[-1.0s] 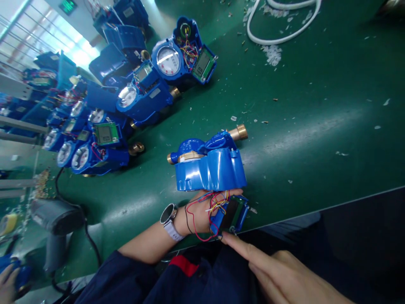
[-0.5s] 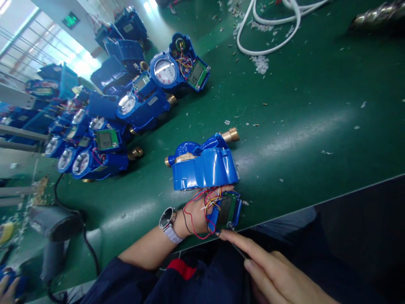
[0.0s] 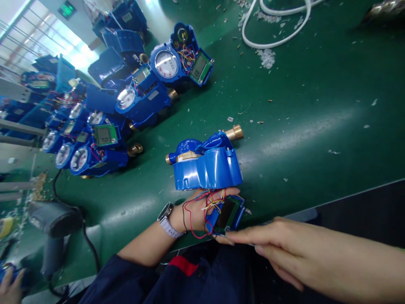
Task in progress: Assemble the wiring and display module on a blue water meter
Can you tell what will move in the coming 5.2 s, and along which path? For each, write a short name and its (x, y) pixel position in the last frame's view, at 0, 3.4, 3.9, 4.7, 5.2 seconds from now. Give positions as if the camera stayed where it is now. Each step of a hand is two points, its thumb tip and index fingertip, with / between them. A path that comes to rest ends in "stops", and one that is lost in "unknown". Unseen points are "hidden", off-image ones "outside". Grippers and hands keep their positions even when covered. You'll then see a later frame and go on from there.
LCD display module with wires: (227, 215) hidden (222, 228) (231, 230) (231, 230)
black-handled screwdriver: (259, 247) hidden hidden (276, 282) (271, 277)

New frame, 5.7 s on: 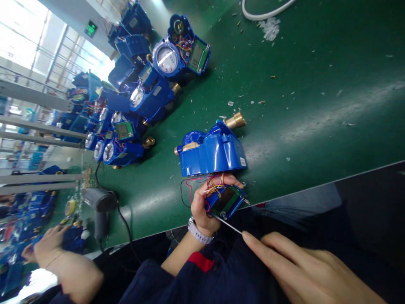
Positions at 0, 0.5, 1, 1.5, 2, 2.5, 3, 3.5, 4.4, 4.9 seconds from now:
LCD display module with wires: (226, 202) (226, 202) (226, 201) (225, 201) (225, 201) (227, 202) (226, 204) (226, 201) (225, 201) (230, 191)
black-handled screwdriver: (263, 247) (267, 247) (265, 237) (260, 244) (255, 249) (258, 249) (249, 237) (247, 236) (243, 237) (300, 207)
left hand: (196, 191)/(232, 183) (197, 188)/(231, 180) (200, 189)/(234, 184) (199, 191)/(232, 184) (198, 189)/(227, 179) (198, 185)/(228, 174) (200, 186)/(231, 180) (201, 188)/(231, 179) (201, 184)/(229, 177) (206, 176)/(230, 159)
right hand: (290, 261)/(241, 236) (268, 251)/(248, 234) (269, 240)/(246, 226) (265, 245)/(238, 231) (260, 249)/(230, 229) (254, 247)/(230, 215) (247, 234)/(221, 215) (248, 233)/(219, 215) (236, 235)/(215, 214) (292, 207)/(276, 187)

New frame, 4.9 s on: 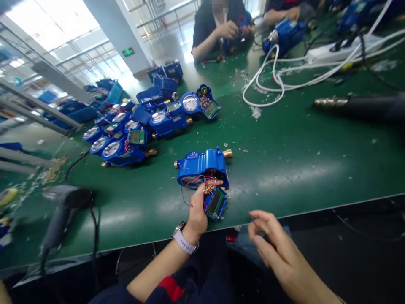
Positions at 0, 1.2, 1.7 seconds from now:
LCD display module with wires: (216, 203) (201, 200) (201, 200)
black-handled screwdriver: (259, 230) (269, 162) (269, 162)
left hand: (199, 190)/(218, 183) (210, 229)/(205, 208) (221, 233)/(219, 231)
right hand: (255, 229)/(246, 214) (237, 222)/(227, 223) (239, 202)/(241, 194)

